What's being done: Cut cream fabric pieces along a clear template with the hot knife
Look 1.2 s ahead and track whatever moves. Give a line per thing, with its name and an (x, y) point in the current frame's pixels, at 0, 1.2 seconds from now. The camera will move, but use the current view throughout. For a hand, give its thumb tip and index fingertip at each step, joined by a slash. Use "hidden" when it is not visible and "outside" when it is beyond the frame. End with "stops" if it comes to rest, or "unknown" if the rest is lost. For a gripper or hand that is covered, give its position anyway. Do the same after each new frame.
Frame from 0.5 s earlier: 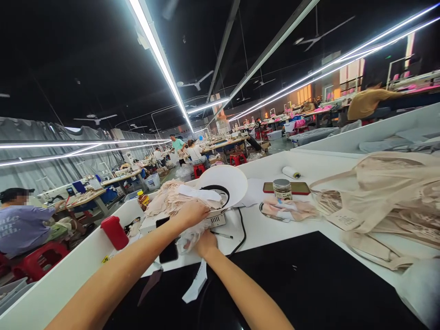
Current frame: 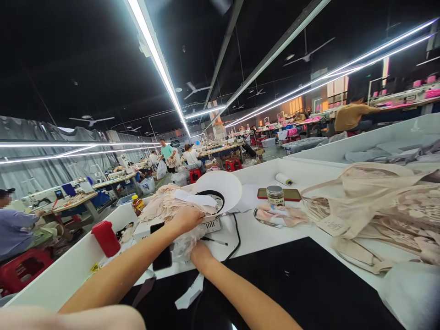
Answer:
right hand: (182, 256)/(183, 249) (224, 235)/(225, 230)

